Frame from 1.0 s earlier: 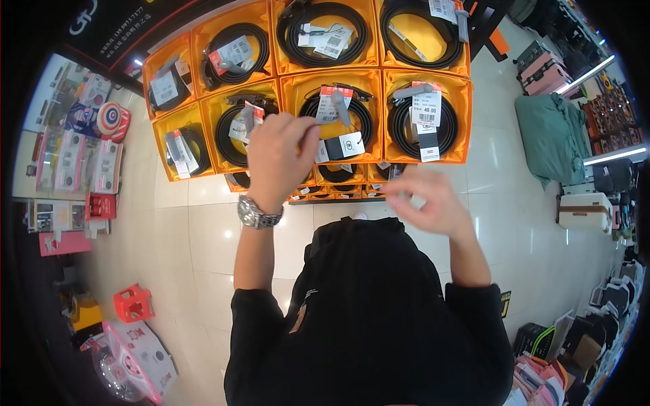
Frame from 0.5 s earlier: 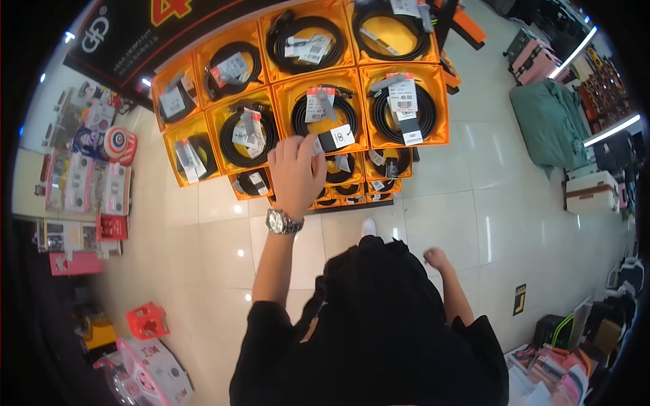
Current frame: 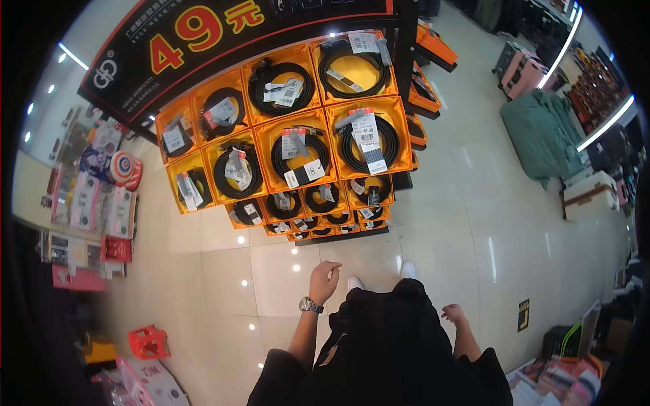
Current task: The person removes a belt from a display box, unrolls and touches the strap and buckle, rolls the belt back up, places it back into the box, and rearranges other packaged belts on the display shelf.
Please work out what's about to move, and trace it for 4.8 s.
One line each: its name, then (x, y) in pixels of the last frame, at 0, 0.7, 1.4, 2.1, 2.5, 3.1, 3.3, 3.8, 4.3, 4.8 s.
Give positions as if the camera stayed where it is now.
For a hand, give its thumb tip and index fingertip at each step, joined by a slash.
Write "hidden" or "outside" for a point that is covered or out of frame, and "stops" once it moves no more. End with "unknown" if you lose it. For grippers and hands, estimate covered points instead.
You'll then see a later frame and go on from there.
bunch of white belt tags: (283, 92) (283, 92) (255, 100) (252, 90) (268, 107) (269, 106) (263, 102) (286, 104) (292, 104) (284, 103)
left hand: (336, 269)/(339, 265) (265, 115)/(259, 116) (248, 80)/(245, 90) (246, 72)/(254, 77) (243, 84)/(249, 82) (242, 122)/(240, 117) (243, 99)/(241, 97) (268, 91)/(256, 81) (275, 107)/(274, 100) (270, 103)/(270, 96)
right hand: (443, 309)/(442, 312) (470, 245)/(470, 247) (345, 98)/(335, 89) (300, 71)/(296, 65) (298, 73)/(295, 66) (280, 110)/(293, 97) (284, 91)/(285, 82) (322, 84)/(319, 77) (336, 103)/(331, 94) (303, 110)/(296, 102)

